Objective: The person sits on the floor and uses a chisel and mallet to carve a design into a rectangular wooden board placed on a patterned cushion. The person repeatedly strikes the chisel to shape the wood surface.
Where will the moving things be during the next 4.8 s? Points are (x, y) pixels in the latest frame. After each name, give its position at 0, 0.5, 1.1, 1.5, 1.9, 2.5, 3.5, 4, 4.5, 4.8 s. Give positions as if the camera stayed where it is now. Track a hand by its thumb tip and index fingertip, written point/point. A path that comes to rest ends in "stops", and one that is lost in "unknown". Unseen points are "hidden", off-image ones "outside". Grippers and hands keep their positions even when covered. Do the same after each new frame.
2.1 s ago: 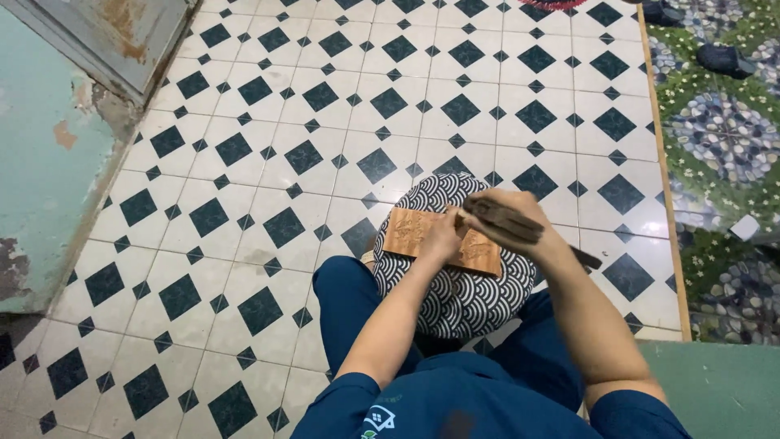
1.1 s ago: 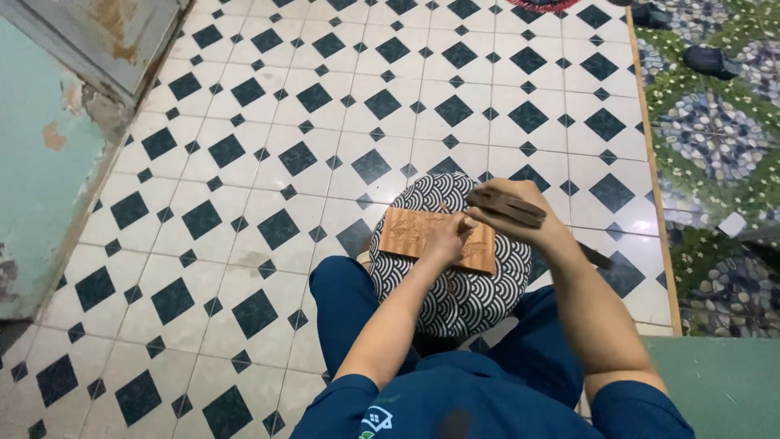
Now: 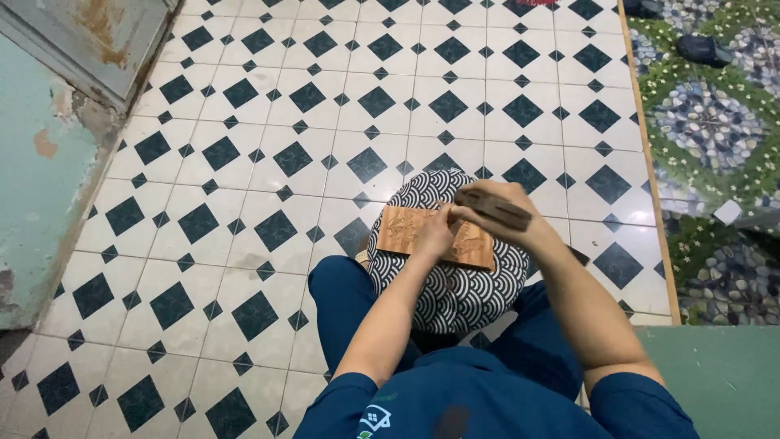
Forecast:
dark wooden mallet: (496, 209) (487, 210) (490, 213) (487, 214) (494, 223) (483, 218) (478, 223) (464, 224) (498, 227) (502, 234)
small carving chisel: (452, 216) (450, 221) (452, 224) (449, 224) (444, 229) (436, 235) hidden hidden (449, 227) (455, 231)
left hand: (463, 222)/(454, 213) (462, 226)/(458, 218) (459, 229)/(455, 225) (462, 226)/(455, 229) (460, 234)/(460, 226) (449, 239)/(445, 232) (456, 238)/(448, 241) (448, 248)/(441, 240) (462, 232)/(453, 225) (466, 243)/(457, 237)
right hand: (449, 211)/(455, 193) (448, 214)/(456, 206) (453, 218)/(455, 200) (450, 214)/(460, 205) (451, 231)/(468, 221) (437, 229)/(449, 221) (433, 232)/(450, 222) (425, 229)/(436, 219) (450, 231)/(459, 214) (459, 239)/(464, 223)

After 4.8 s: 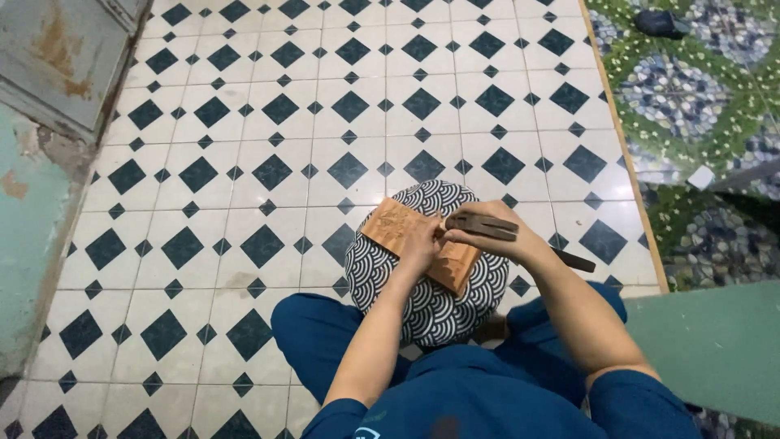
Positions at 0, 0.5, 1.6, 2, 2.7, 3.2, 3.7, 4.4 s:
right hand: (442, 237)/(446, 220) (442, 244)/(451, 227) (434, 219)/(438, 201) (429, 226)/(439, 210) (434, 225)/(441, 215) (439, 227)/(441, 215) (444, 242)/(446, 227) (446, 240)/(448, 222)

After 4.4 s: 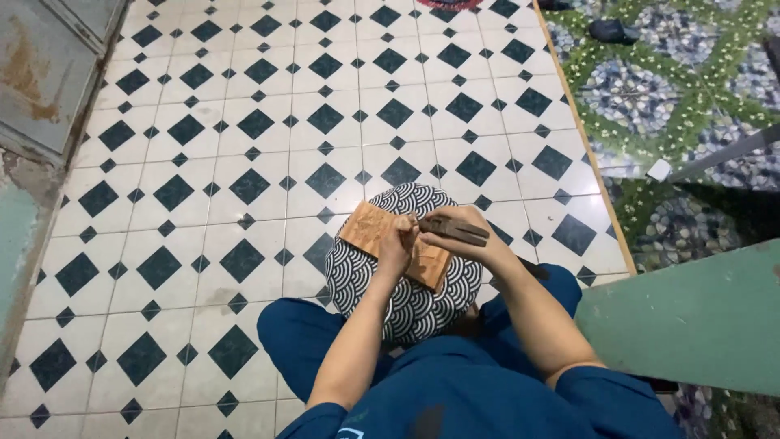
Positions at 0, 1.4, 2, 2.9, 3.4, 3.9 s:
small carving chisel: (403, 227) (427, 230) stops
left hand: (417, 226)/(411, 224) (437, 235)/(431, 229) (434, 235)/(425, 227) (437, 233)/(430, 226) stops
right hand: (418, 232)/(420, 215) (430, 229)/(431, 209) (428, 234)/(426, 222) (425, 230)/(425, 215) (424, 224)/(426, 206) (424, 220)/(428, 202)

